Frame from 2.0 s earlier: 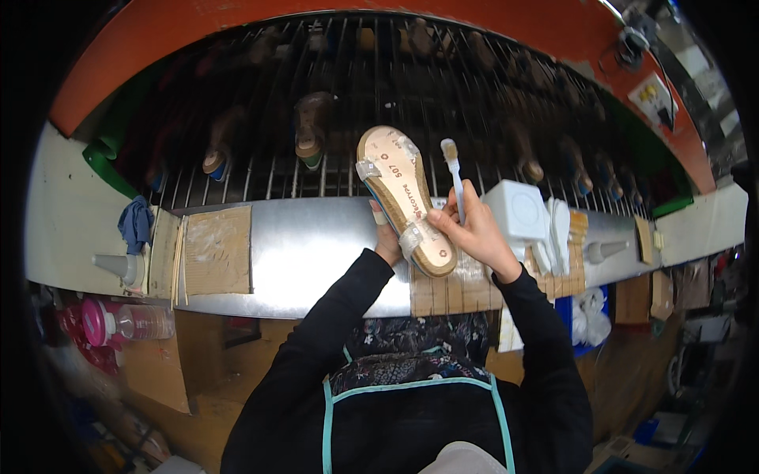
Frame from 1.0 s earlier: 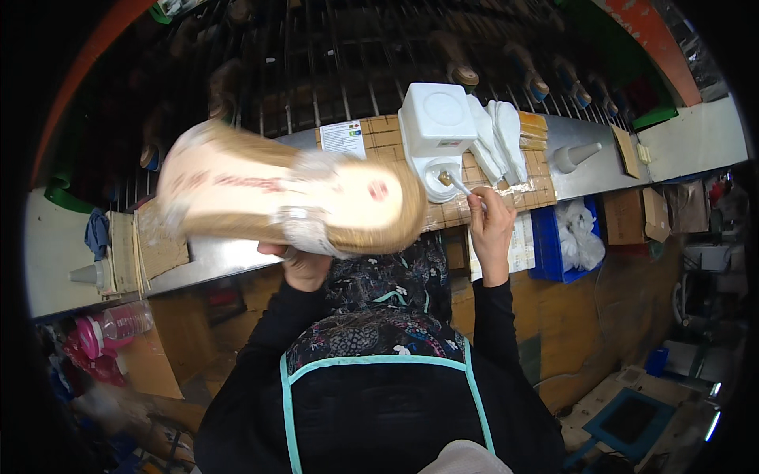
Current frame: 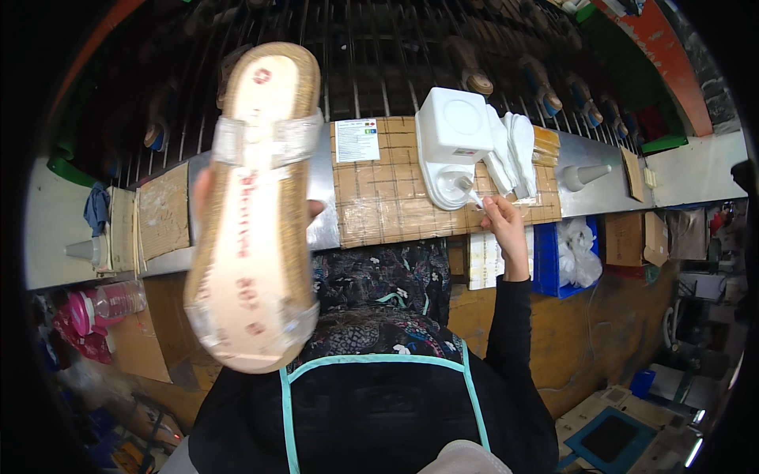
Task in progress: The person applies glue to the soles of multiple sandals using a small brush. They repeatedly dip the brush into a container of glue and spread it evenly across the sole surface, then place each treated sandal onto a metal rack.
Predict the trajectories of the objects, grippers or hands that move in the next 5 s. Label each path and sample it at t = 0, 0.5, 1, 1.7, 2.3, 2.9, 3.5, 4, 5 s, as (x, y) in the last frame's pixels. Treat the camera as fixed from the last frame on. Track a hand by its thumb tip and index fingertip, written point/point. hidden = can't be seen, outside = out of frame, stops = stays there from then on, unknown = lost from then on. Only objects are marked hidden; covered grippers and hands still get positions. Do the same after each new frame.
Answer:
cork-soled sandal with silver straps on a blue last: (257, 207) (364, 191) (352, 202) (348, 202) (350, 194) (346, 194) (345, 197) (341, 192) (346, 175)
small white glue brush: (478, 199) (436, 185) (396, 153) (409, 130) (415, 168) (412, 216) (407, 156) (398, 186) (385, 236)
left hand: (243, 172)/(290, 167) (385, 183)/(341, 150) (363, 193)/(330, 177) (362, 189)/(335, 178) (370, 186)/(338, 166) (363, 185)/(329, 170) (360, 185)/(328, 165) (362, 182)/(323, 160) (360, 156)/(330, 130)
right hand: (484, 198)/(479, 210) (448, 198)/(459, 182) (407, 170)/(410, 150) (416, 142)/(419, 124) (422, 174)/(422, 157) (415, 220)/(414, 206) (420, 168)/(424, 150) (404, 194)/(404, 177) (390, 238)/(390, 226)

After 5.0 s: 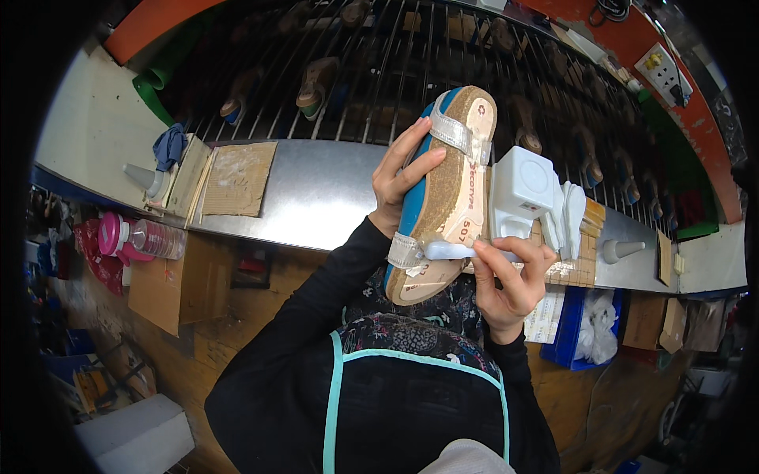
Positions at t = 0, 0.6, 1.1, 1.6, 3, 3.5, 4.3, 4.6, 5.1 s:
cork-soled sandal with silver straps on a blue last: (442, 196) (432, 191) (429, 196) (425, 186) (433, 185) (439, 188) (428, 198) (427, 206) (428, 212)
small white glue brush: (466, 251) (460, 240) (495, 195) (465, 251) (477, 241) (463, 269) (473, 253) (460, 265) (463, 275)
left hand: (455, 184)/(444, 155) (445, 178)/(427, 146) (454, 191)/(419, 142) (433, 178)/(417, 139) (436, 175)/(425, 137) (439, 172)/(427, 135) (423, 181)/(433, 146) (427, 193)/(445, 161) (426, 195)/(443, 165)
right hand: (467, 255)/(475, 243) (469, 246)/(475, 233) (499, 213)/(501, 199) (470, 257)/(470, 244) (475, 252)/(485, 240) (463, 269)/(474, 260) (463, 267)/(477, 254) (456, 271)/(468, 262) (456, 276)/(470, 265)

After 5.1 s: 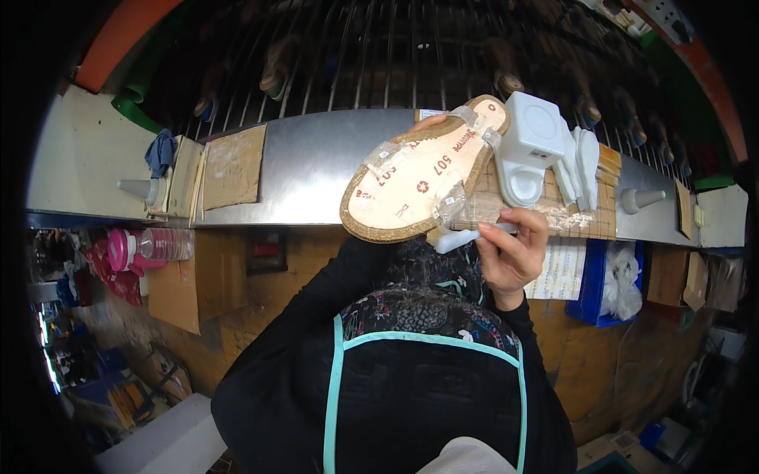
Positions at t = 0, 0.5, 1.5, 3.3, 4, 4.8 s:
cork-soled sandal with silver straps on a blue last: (427, 169) (427, 163) (410, 157) (349, 154) (375, 172) (446, 186)
small white glue brush: (472, 235) (475, 218) (440, 233) (544, 205) (539, 205) (478, 172)
left hand: (420, 152)/(438, 118) (439, 152)/(425, 108) (426, 153)/(402, 108) (268, 168)/(325, 113) (322, 145)/(394, 135) (426, 169)/(443, 155)
right hand: (465, 236)/(478, 223) (474, 232)/(485, 218) (451, 235)/(452, 217) (551, 212)/(553, 212) (546, 205)/(542, 213) (483, 185)/(490, 169)

